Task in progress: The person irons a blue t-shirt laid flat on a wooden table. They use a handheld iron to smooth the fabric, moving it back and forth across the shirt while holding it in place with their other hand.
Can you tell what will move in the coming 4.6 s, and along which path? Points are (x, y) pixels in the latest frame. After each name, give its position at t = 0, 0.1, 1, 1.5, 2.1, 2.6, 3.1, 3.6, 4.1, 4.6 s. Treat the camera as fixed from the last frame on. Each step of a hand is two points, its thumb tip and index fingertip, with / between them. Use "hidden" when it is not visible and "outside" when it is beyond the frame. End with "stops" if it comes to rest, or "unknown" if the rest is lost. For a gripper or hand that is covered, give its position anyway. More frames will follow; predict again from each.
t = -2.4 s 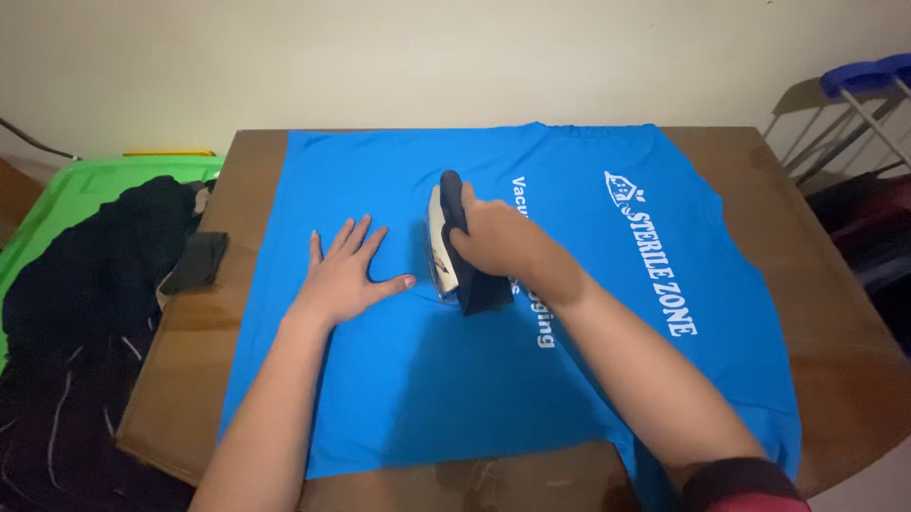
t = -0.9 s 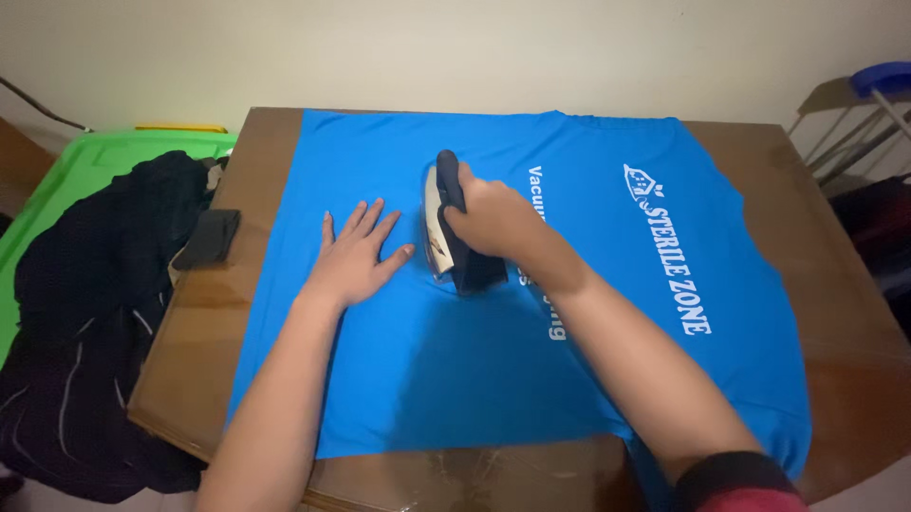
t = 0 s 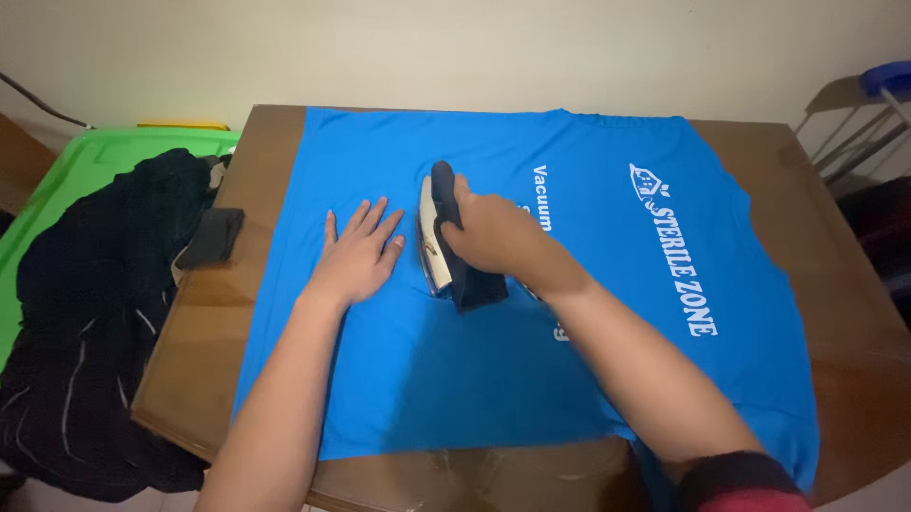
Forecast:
black and cream clothes iron: (453, 239) (452, 242) (437, 224) (437, 237) (432, 236) (429, 240) (423, 243) (414, 227) (403, 217) (396, 223)
left hand: (400, 241)/(398, 211) (401, 240)/(399, 211) (393, 239)/(393, 209) (391, 239)/(392, 208) (379, 237)/(374, 206) (379, 239)/(357, 205) (366, 231)/(359, 203) (364, 232)/(354, 203) (363, 233)/(353, 203) (355, 233)/(351, 203)
right hand: (453, 228)/(465, 177) (451, 229)/(466, 177) (433, 209)/(439, 160) (435, 222)/(440, 170) (428, 219)/(438, 168) (425, 227)/(435, 180) (418, 229)/(430, 180) (405, 212)/(413, 167) (396, 203)/(404, 163) (387, 208)/(396, 172)

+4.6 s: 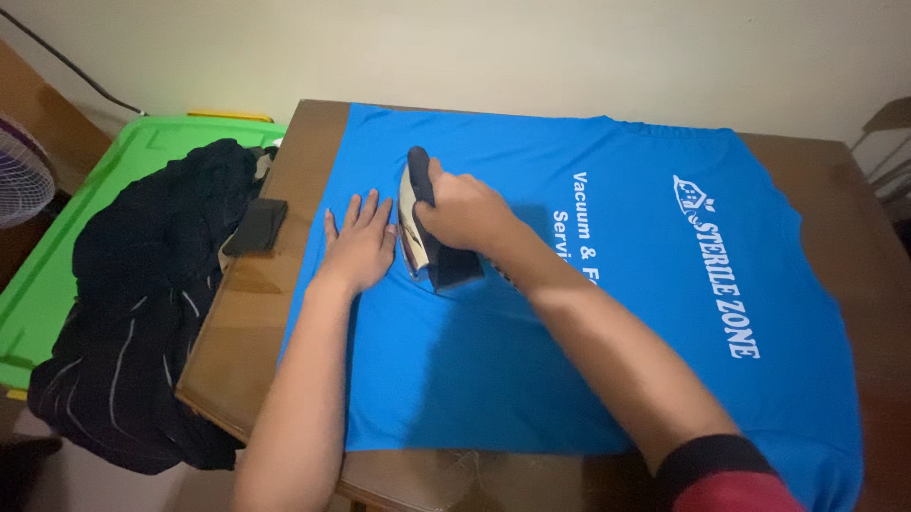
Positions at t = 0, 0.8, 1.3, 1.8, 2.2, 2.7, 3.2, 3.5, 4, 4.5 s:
black and cream clothes iron: (431, 222) (430, 218) (422, 218) (419, 219) (423, 233) (416, 225) (408, 212) (405, 211) (400, 215) (396, 207)
left hand: (390, 229)/(387, 199) (379, 232)/(372, 200) (376, 231)/(371, 201) (364, 238)/(365, 201) (373, 231)/(357, 202) (358, 231)/(356, 204) (364, 234)/(357, 206) (359, 237)/(352, 204) (353, 255)/(349, 207) (348, 259)/(347, 213)
right hand: (424, 207)/(434, 171) (422, 202)/(434, 156) (415, 204)/(427, 164) (410, 204)/(421, 162) (414, 220)/(425, 172) (405, 208)/(418, 171) (398, 194)/(411, 164) (392, 195)/(405, 157) (388, 197)/(401, 152) (389, 187)/(395, 142)

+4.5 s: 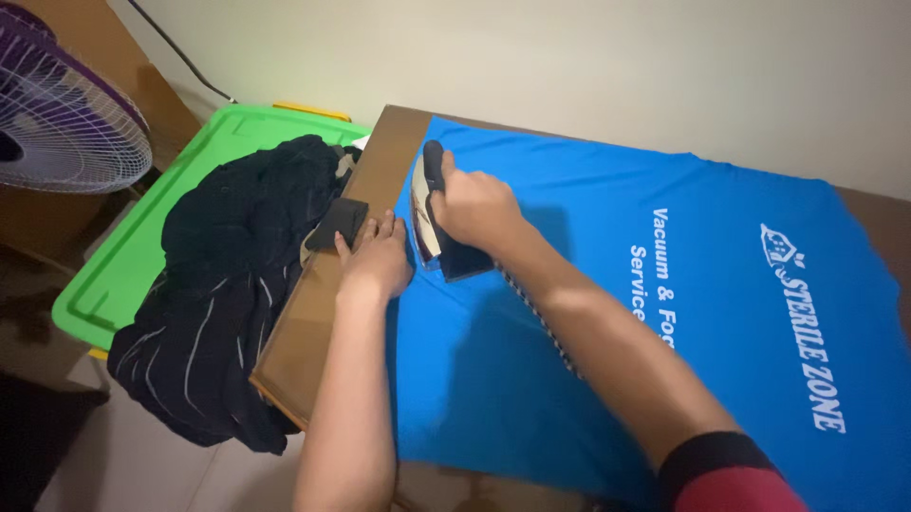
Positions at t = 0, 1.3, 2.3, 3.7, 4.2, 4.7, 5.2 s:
black and cream clothes iron: (446, 215) (441, 226) (433, 222) (474, 247) (481, 238) (492, 240) (502, 241)
left hand: (393, 260)/(397, 215) (391, 252)/(390, 234) (396, 241)/(406, 206) (419, 232)/(391, 206) (441, 225)/(439, 197) (446, 225)/(436, 197) (455, 227)/(434, 198)
right hand: (442, 195)/(452, 151) (434, 207)/(442, 160) (417, 199)/(442, 158) (470, 228)/(492, 184) (477, 231)/(498, 179) (485, 230)/(510, 182) (493, 231)/(518, 182)

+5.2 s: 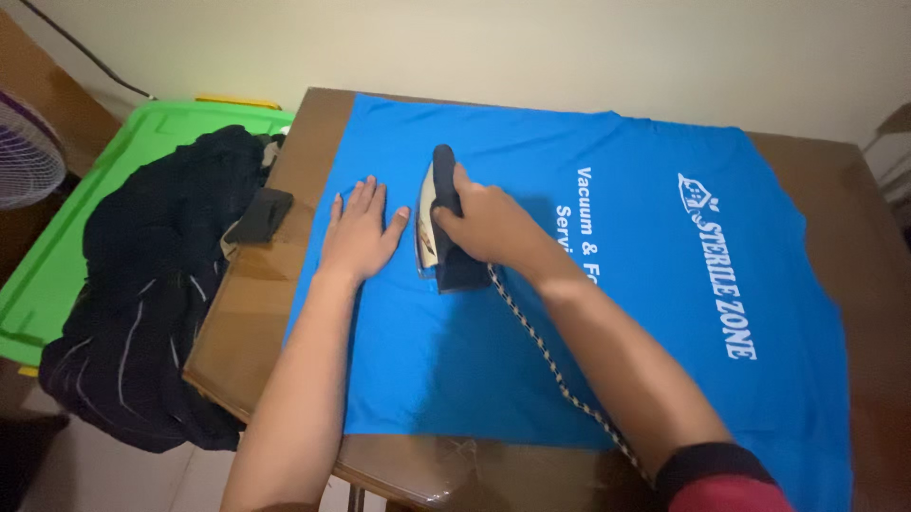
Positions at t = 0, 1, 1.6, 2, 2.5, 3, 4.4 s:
black and cream clothes iron: (450, 222) (463, 224) (475, 221) (484, 229) (497, 237) (517, 244) (548, 247)
left hand: (405, 213)/(381, 185) (420, 215)/(414, 178) (438, 212)/(419, 184) (439, 215)/(432, 186) (454, 223)/(444, 194) stops
right hand: (439, 212)/(460, 161) (450, 210)/(474, 169) (466, 207)/(490, 154) (478, 215)/(492, 156) (498, 224)/(510, 176) (524, 232)/(531, 178) (546, 223)/(571, 191)

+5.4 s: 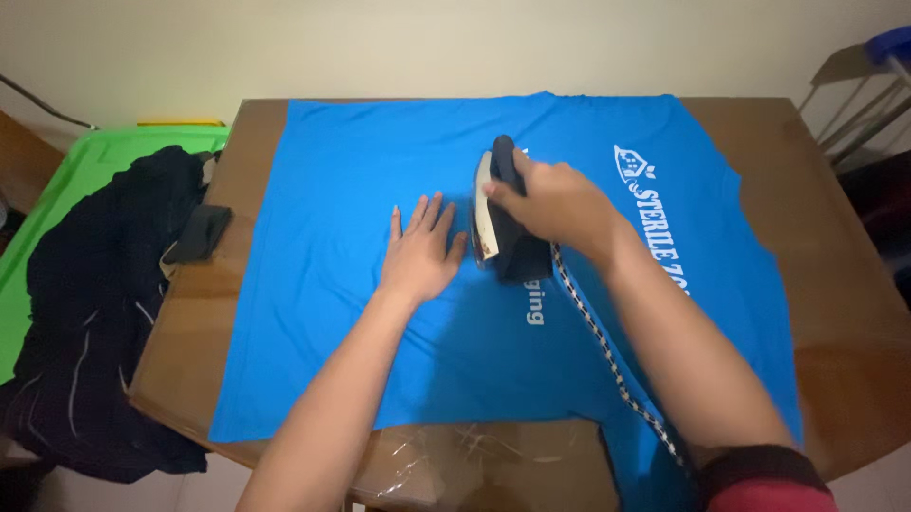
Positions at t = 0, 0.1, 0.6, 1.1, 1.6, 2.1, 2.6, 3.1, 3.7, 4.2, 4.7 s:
black and cream clothes iron: (505, 212) (506, 209) (514, 211) (522, 217) (540, 228) (557, 237) (563, 233) (560, 213) (563, 206) (574, 210) (593, 219)
left hand: (463, 237)/(449, 203) (463, 238)/(449, 203) (458, 236)/(447, 203) (461, 237)/(445, 203) (461, 237)/(445, 203) (460, 237)/(443, 203) (458, 235)/(441, 202) (457, 235)/(440, 201) (454, 232)/(438, 199) (450, 235)/(434, 197) (530, 257)/(513, 219)
right hand: (493, 189)/(508, 165) (496, 212)/(519, 170) (523, 208)/(537, 165) (535, 215)/(547, 171) (551, 230)/(563, 188) (574, 243)/(590, 192) (576, 240)/(596, 205) (568, 218)/(578, 166) (567, 207)/(582, 149) (571, 197)/(574, 162) (596, 205)/(600, 160)

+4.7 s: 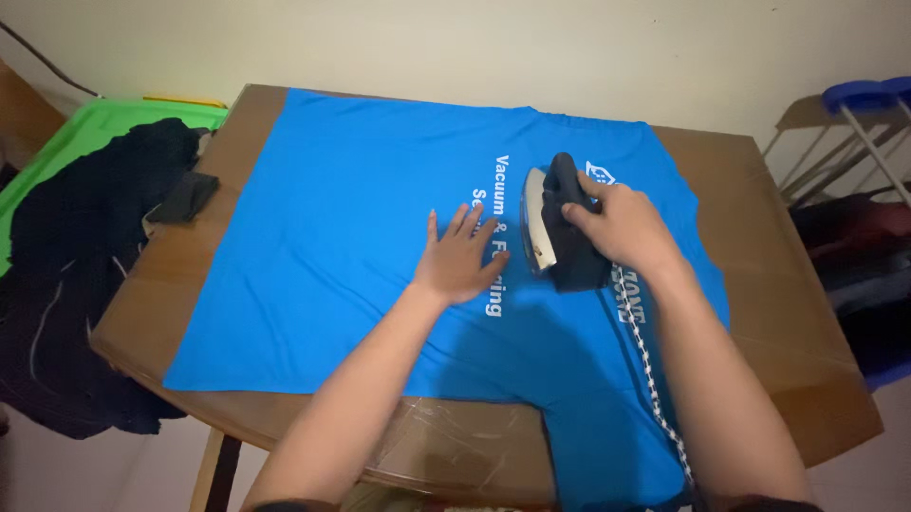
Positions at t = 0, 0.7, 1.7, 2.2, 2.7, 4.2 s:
black and cream clothes iron: (564, 225) (574, 229) (593, 223) (604, 227) (613, 228) (643, 226)
right hand: (567, 212)/(574, 172) (579, 217)/(587, 178) (596, 210)/(605, 173) (609, 215)/(620, 185) (615, 214)/(625, 187) (655, 217)/(672, 190)

